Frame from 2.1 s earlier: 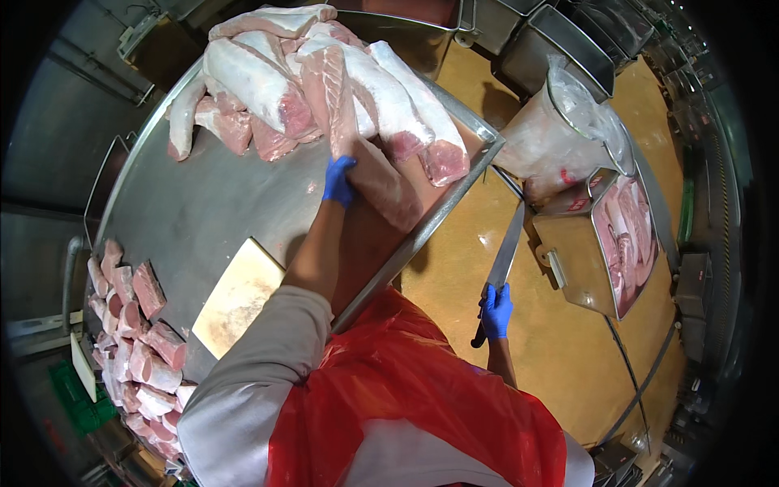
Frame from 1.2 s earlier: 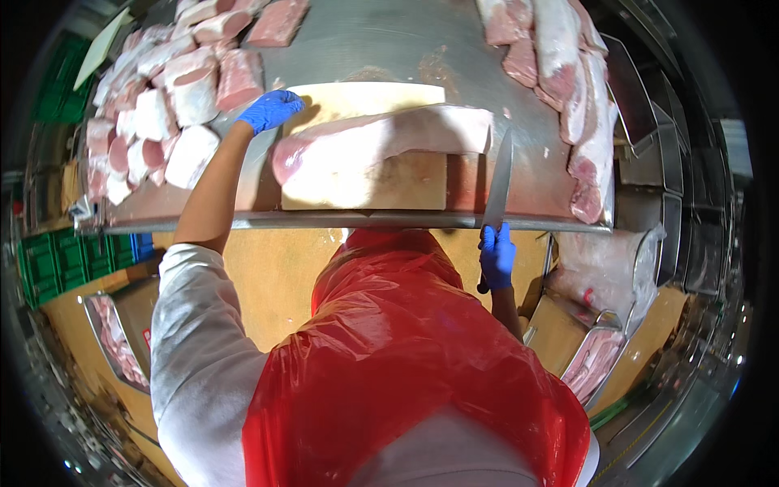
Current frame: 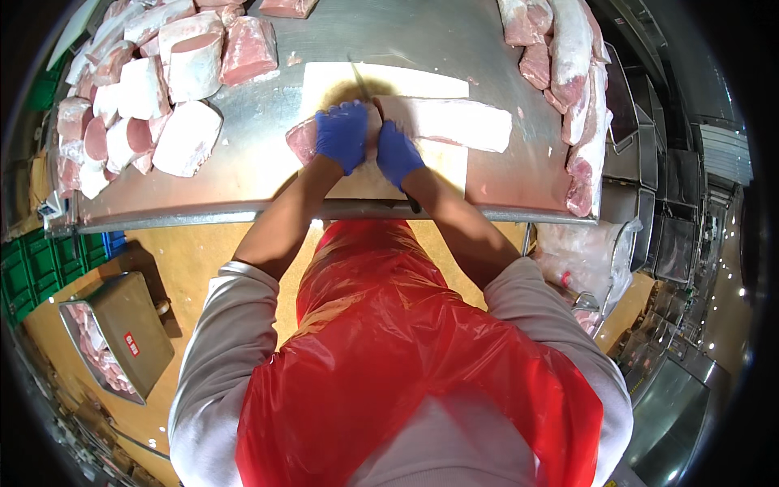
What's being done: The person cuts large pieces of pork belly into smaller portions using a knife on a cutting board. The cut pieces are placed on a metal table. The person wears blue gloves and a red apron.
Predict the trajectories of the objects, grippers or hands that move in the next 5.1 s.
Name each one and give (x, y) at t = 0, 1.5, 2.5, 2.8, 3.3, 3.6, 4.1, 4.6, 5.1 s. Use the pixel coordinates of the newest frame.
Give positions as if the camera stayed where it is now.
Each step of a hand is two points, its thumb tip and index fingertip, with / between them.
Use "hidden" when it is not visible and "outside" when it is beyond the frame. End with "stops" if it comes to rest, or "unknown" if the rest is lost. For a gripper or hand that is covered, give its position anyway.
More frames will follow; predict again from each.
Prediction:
large black-handled knife: (369, 97) (449, 119) (502, 165) (524, 190) (493, 175) (489, 173) (521, 205) (560, 243) (554, 256)
long slab of pork: (408, 124) (457, 119) (473, 121) (487, 120) (379, 125) (168, 28) hidden hidden hidden
long slab of pork: (596, 137) (596, 137) (596, 137) (596, 137) (596, 137) (596, 137) (596, 137) (590, 112) (594, 128)
left hand: (361, 149)/(356, 105) (423, 134)/(424, 97) (452, 91)/(444, 87) (481, 129)/(478, 105) (383, 150)/(380, 126) (137, 58)/(159, 42) (474, 92)/(462, 70) (578, 159)/(567, 123) (581, 146)/(567, 141)
right hand: (390, 153)/(391, 141) (448, 162)/(449, 160) (493, 209)/(493, 214) (507, 227)/(507, 226) (485, 210)/(488, 210) (484, 206)/(491, 205) (506, 229)/(508, 232) (546, 252)/(545, 255) (539, 266)/(537, 269)

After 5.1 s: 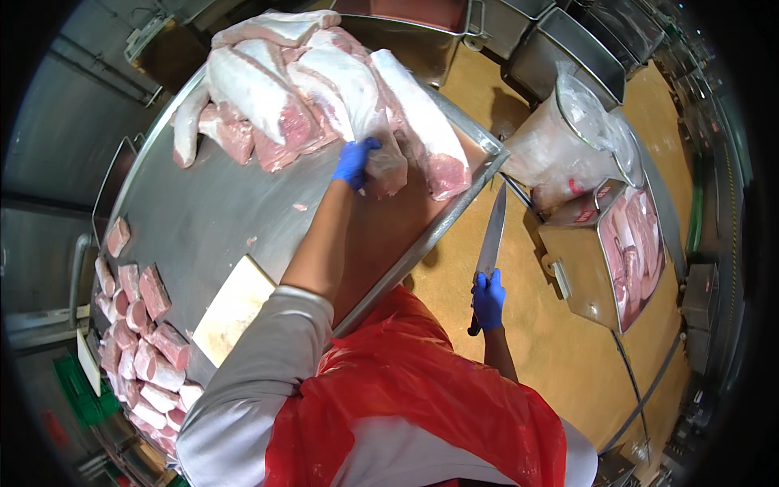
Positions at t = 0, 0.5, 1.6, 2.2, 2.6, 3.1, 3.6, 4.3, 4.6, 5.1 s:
large black-handled knife: (491, 246) (418, 238) (306, 313) (249, 324) (243, 331) (322, 315) (300, 290) (297, 308) (271, 325) (230, 337)
long slab of pork: (363, 110) (221, 266) (233, 331) (239, 324) (242, 317) (237, 294) (237, 294) (238, 339) (241, 349) (236, 339)
short chunk of pork: hidden hidden hidden hidden (259, 359) (237, 389) hidden hidden hidden hidden
left hand: (379, 140)/(377, 143) (228, 259)/(226, 249) (269, 366)/(239, 351) (274, 353)/(240, 352) (274, 356)/(251, 353) (227, 393)/(229, 380) (163, 343)/(161, 346) (268, 359)/(225, 353) (257, 373)/(228, 374) (269, 350)/(234, 353)
right hand: (481, 275)/(483, 279) (416, 271)/(421, 274) (327, 338)/(333, 335) (283, 329)/(281, 322) (276, 330)/(273, 325) (356, 312)/(358, 308) (322, 309)/(324, 304) (330, 323)/(334, 317) (304, 327)/(306, 321) (247, 332)/(256, 327)

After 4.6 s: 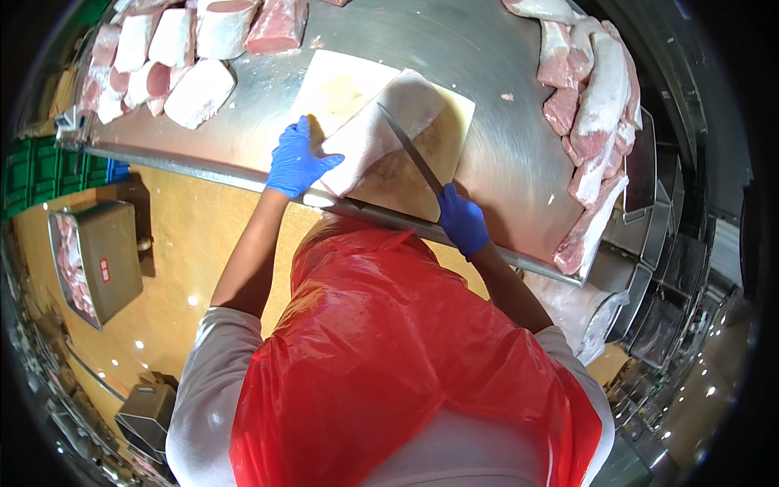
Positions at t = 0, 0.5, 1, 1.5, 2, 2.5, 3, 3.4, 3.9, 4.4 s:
large black-handled knife: (414, 155) (363, 104) (449, 202) (466, 167) (479, 168) (429, 148) (423, 147) (392, 135) (436, 150) (492, 197)
long slab of pork: (375, 131) (381, 118) (403, 108) (403, 108) (405, 97) (244, 144) (174, 156) (173, 167) (109, 133) hidden
short chunk of pork: hidden (343, 149) (300, 164) hidden hidden hidden hidden hidden hidden hidden
left hand: (340, 161)/(302, 118) (371, 160)/(349, 117) (287, 158)/(306, 152) outside (413, 120)/(411, 81) (216, 137)/(261, 106) (170, 157)/(186, 134) (174, 152)/(169, 149) (138, 123)/(134, 123) (415, 138)/(421, 124)
right hand: (441, 198)/(448, 198) (396, 129)/(398, 136) (469, 242)/(473, 237) (461, 213)/(466, 214) (470, 211)/(479, 207) (437, 187)/(444, 188) (429, 187)/(434, 190) (406, 178)/(410, 182) (435, 193)/(441, 197) (477, 230)/(483, 229)

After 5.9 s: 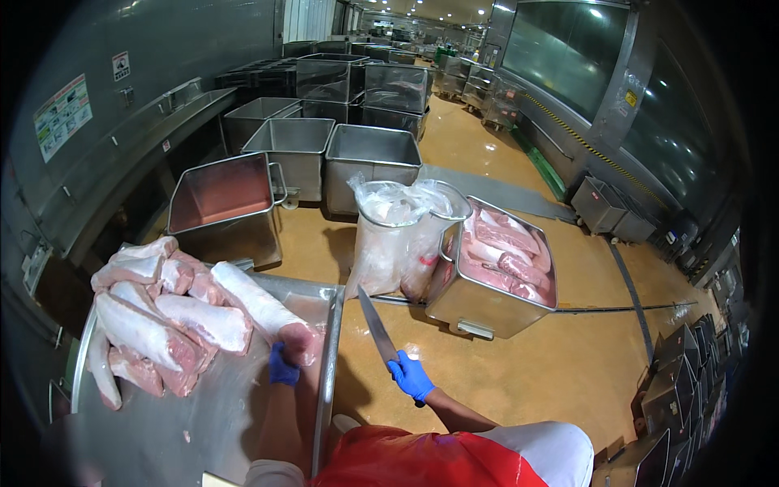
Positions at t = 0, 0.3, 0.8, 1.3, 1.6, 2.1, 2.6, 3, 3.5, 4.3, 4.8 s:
large black-handled knife: (379, 331) (333, 361) (231, 477) outside outside outside (294, 484) (276, 468) (269, 468) outside outside
long slab of pork: (265, 309) (270, 380) outside outside outside outside outside outside (228, 482) outside outside
left hand: (287, 345)/(290, 339) (248, 414)/(261, 410) outside outside outside outside unknown
right hand: (392, 364)/(397, 364) (338, 376)/(338, 379) (239, 481)/(241, 479) outside outside outside outside (322, 481)/(321, 479) (311, 483)/(310, 479) outside outside

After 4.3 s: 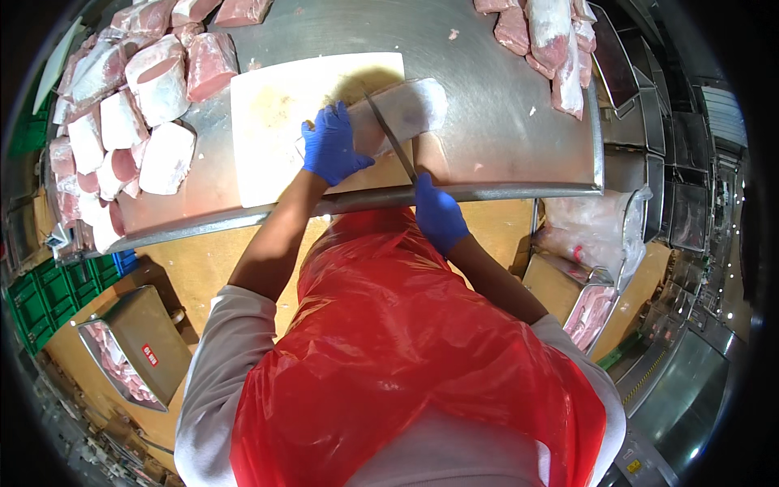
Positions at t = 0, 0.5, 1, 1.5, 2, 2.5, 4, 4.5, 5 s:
large black-handled knife: (392, 140) (388, 139) (450, 155) (460, 145) (483, 152) (466, 135) (572, 187) (493, 57) (416, 11)
long slab of pork: (377, 122) (381, 118) (411, 112) (411, 112) (368, 95) hidden hidden hidden hidden
long slab of pork: (550, 27) (550, 27) (550, 27) (550, 27) (550, 27) (550, 27) (556, 20) (489, 120) (333, 115)
short chunk of pork: hidden (343, 131) (224, 136) (60, 85) (60, 85) hidden hidden hidden hidden
left hand: (365, 154)/(338, 100) (353, 148)/(328, 105) (177, 144)/(195, 116) (335, 65)/(305, 33) (365, 107)/(366, 98) (94, 48)/(93, 55) (519, 41)/(508, 32) (488, 150)/(481, 109) (445, 130)/(391, 89)
right hand: (422, 198)/(423, 190) (407, 180)/(409, 171) (451, 201)/(457, 196) (458, 189)/(464, 185) (477, 192)/(475, 200) (468, 177)/(473, 175) (558, 206)/(556, 206) (501, 64)/(474, 54) (433, 25)/(405, 24)

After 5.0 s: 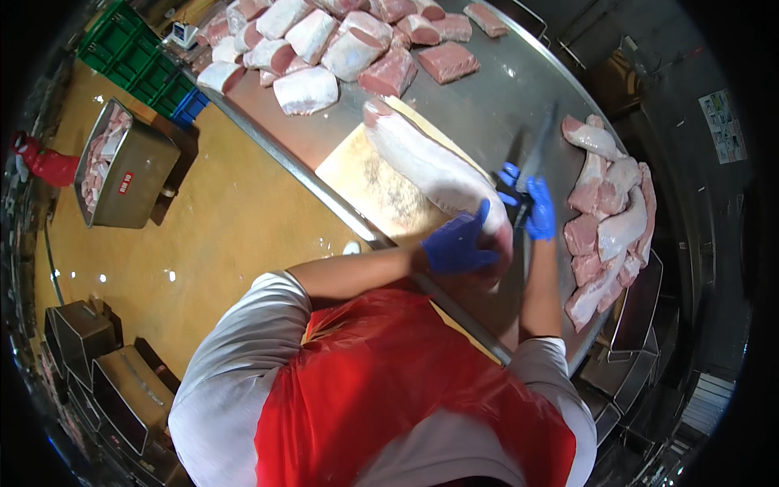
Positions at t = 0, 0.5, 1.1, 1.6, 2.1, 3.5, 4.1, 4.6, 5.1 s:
large black-handled knife: (533, 164) (506, 242) (521, 240) (421, 165) (415, 210) (468, 226) (453, 266) (464, 194) (491, 259)
long slab of pork: (438, 173) (433, 168) (426, 177) (427, 173) (429, 177) (475, 197) (473, 208) (486, 216) (486, 216)
short chunk of pork: hidden hidden hidden hidden (385, 191) (299, 47) (334, 122) stops
short chunk of pork: hidden hidden hidden hidden hidden hidden (453, 190) (407, 149) outside
left hand: (486, 248)/(478, 195) (402, 132)/(400, 114) (376, 201)/(390, 155) (386, 208)/(394, 152) (384, 207)/(398, 156) (437, 215)/(454, 167) (447, 201)/(448, 165) (392, 125)/(404, 131) (424, 75)/(421, 61)
right hand: (535, 181)/(520, 168) (494, 266)/(491, 258) (511, 241)/(511, 240) (404, 214)/(412, 209) (408, 257)/(413, 246) (462, 275)/(466, 276) (446, 311)/(451, 303) (450, 220)/(454, 224) (467, 280)/(468, 286)

